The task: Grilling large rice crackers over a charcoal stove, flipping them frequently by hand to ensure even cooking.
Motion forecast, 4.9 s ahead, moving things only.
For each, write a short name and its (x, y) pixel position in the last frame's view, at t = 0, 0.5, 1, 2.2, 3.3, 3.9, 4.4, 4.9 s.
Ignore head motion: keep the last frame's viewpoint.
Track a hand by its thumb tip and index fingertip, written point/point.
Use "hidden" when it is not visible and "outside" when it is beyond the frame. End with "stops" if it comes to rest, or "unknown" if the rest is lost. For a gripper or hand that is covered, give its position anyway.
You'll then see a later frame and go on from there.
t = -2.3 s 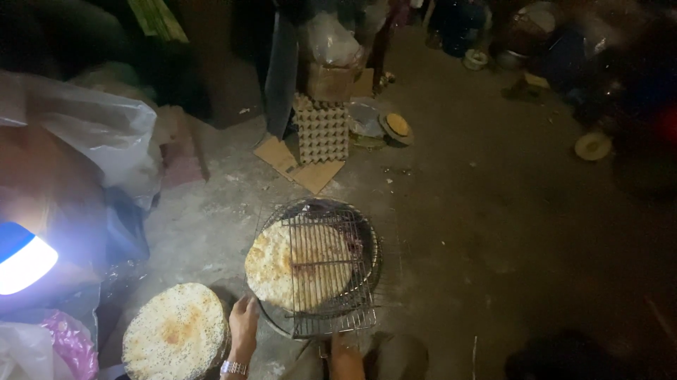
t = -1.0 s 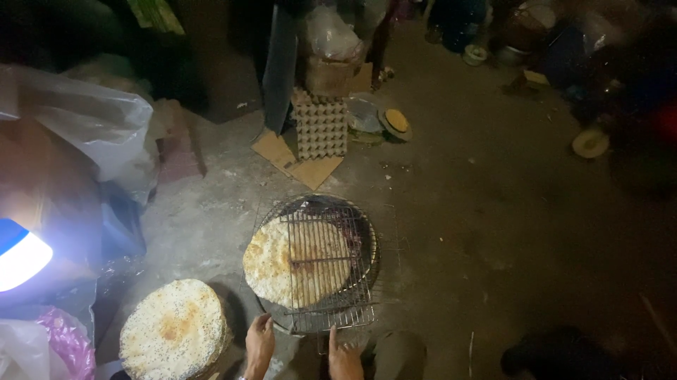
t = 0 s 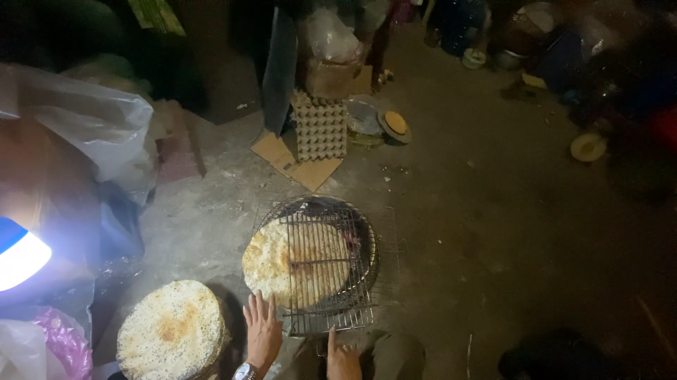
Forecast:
toasted white rice cracker: (295, 263) (293, 263) (294, 264) (308, 245) (299, 265) stops
wire grill rack with handle: (326, 270) (324, 270) (324, 272) (354, 217) (331, 264) stops
left hand: (278, 324)/(272, 294) (282, 322)/(274, 290) (284, 319)/(275, 288) (305, 255)/(304, 247) (259, 305)/(266, 298) (258, 315)/(267, 320) (272, 332)/(265, 302) (281, 332)/(276, 298)
right hand: (332, 353)/(334, 326) (330, 354)/(332, 327) (330, 356)/(333, 328) (376, 240)/(385, 206) (340, 348)/(339, 319) (330, 349)/(337, 320) stops

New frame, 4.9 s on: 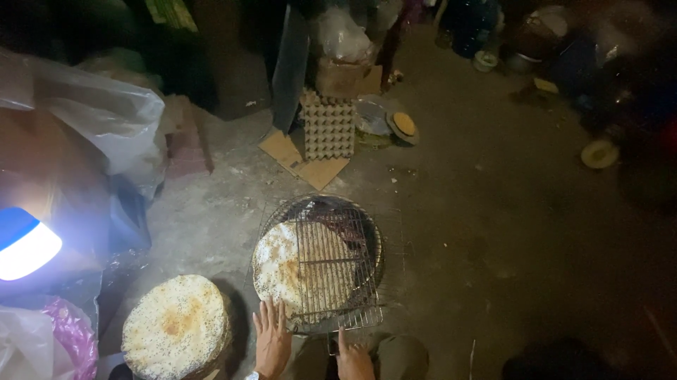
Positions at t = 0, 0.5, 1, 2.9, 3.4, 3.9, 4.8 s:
toasted white rice cracker: (305, 271) (304, 272) (305, 273) (151, 340) (157, 327) (169, 333) outside
wire grill rack with handle: (335, 270) (336, 271) (337, 272) (338, 286) (346, 283) (346, 283) hidden
left hand: (285, 334)/(281, 300) (289, 330)/(277, 302) (279, 337)/(286, 299) (117, 359)/(119, 361) (167, 355)/(166, 338) (177, 379)/(169, 375) outside

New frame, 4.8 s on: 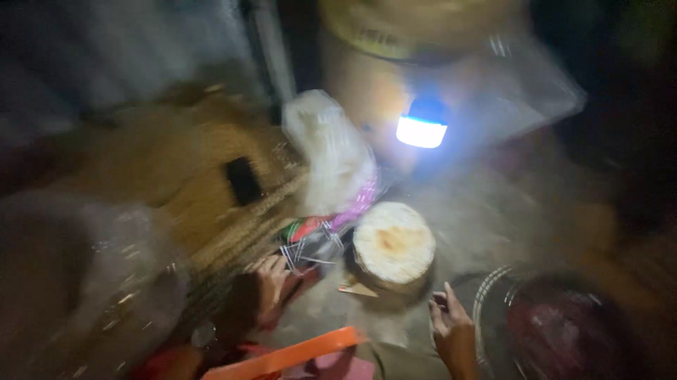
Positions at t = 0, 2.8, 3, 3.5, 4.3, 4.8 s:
translucent sesame rice cracker: hidden (52, 229) (19, 237) (73, 205) (457, 279) (477, 269)
large clear plastic bag: (90, 285) (1, 263) outside (29, 284) hidden hidden
left hand: (287, 279)/(285, 263) (43, 209)/(35, 192) (21, 226)/(9, 210) outside (411, 283)/(418, 280) (443, 274)/(443, 270)
right hand: (434, 310)/(448, 289) (333, 304)/(340, 279) (336, 305)/(338, 278) (314, 286)/(326, 265) (474, 349)/(470, 336) outside

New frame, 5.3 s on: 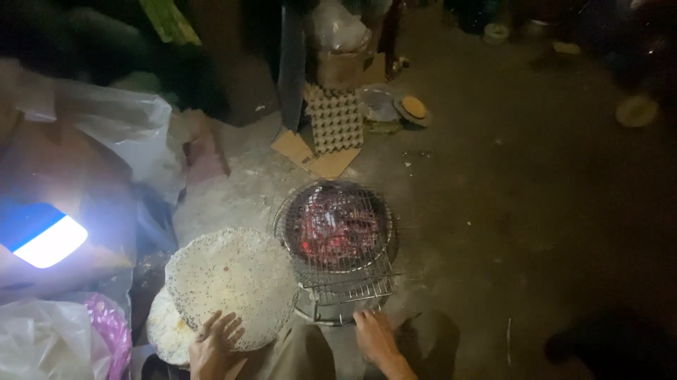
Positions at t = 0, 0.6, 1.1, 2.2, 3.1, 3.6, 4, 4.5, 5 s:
translucent sesame rice cracker: (232, 288) (301, 250) (311, 244) (308, 253) stops
wire grill rack with handle: (341, 249) (327, 239) (339, 249) (339, 255) (336, 255) (337, 253) (338, 255) (340, 255) (344, 256)
left hand: (220, 322)/(221, 314) (283, 272)/(287, 265) (281, 270)/(289, 272) (251, 340)/(256, 349) (265, 337)/(268, 339) (285, 312)/(292, 285) (290, 292)/(292, 272) (291, 285)/(291, 271) (290, 285)/(291, 275)
right hand: (360, 324)/(360, 319) (355, 308)/(351, 280) (364, 326)/(356, 309) (342, 341)/(350, 324) (343, 341)/(352, 335) (343, 338)/(352, 330) (345, 340)/(351, 336) (343, 342)/(349, 336) (348, 343)/(347, 332)

